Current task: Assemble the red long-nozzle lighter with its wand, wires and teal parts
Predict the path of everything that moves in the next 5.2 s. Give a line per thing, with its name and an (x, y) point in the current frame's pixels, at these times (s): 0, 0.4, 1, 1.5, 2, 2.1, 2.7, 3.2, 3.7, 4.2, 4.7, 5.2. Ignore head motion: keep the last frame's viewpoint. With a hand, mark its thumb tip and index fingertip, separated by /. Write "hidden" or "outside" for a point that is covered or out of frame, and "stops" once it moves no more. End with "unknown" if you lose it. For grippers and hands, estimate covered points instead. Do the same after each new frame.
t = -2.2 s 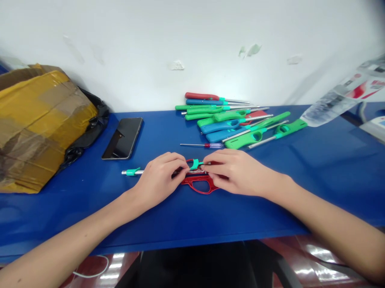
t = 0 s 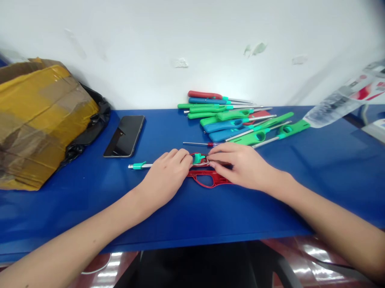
left hand: (191, 165)/(188, 166) (189, 163)/(188, 165) (187, 168)/(189, 150) (186, 166)/(195, 155) (186, 165)/(195, 156) (186, 165)/(195, 156) (186, 164)/(195, 156) (187, 165)/(194, 155) (188, 165)/(194, 155) (187, 164)/(194, 155) (188, 165)/(195, 158) (189, 166)/(193, 155)
right hand: (214, 163)/(208, 163) (205, 162)/(195, 160) (205, 162)/(196, 164) (205, 162)/(198, 163) (204, 162)/(197, 164) (204, 162)/(197, 164) (203, 162)/(196, 162) (201, 163)/(195, 163) (200, 162)/(196, 163) (199, 162)/(196, 165) (200, 165)/(193, 165) (201, 163)/(193, 166)

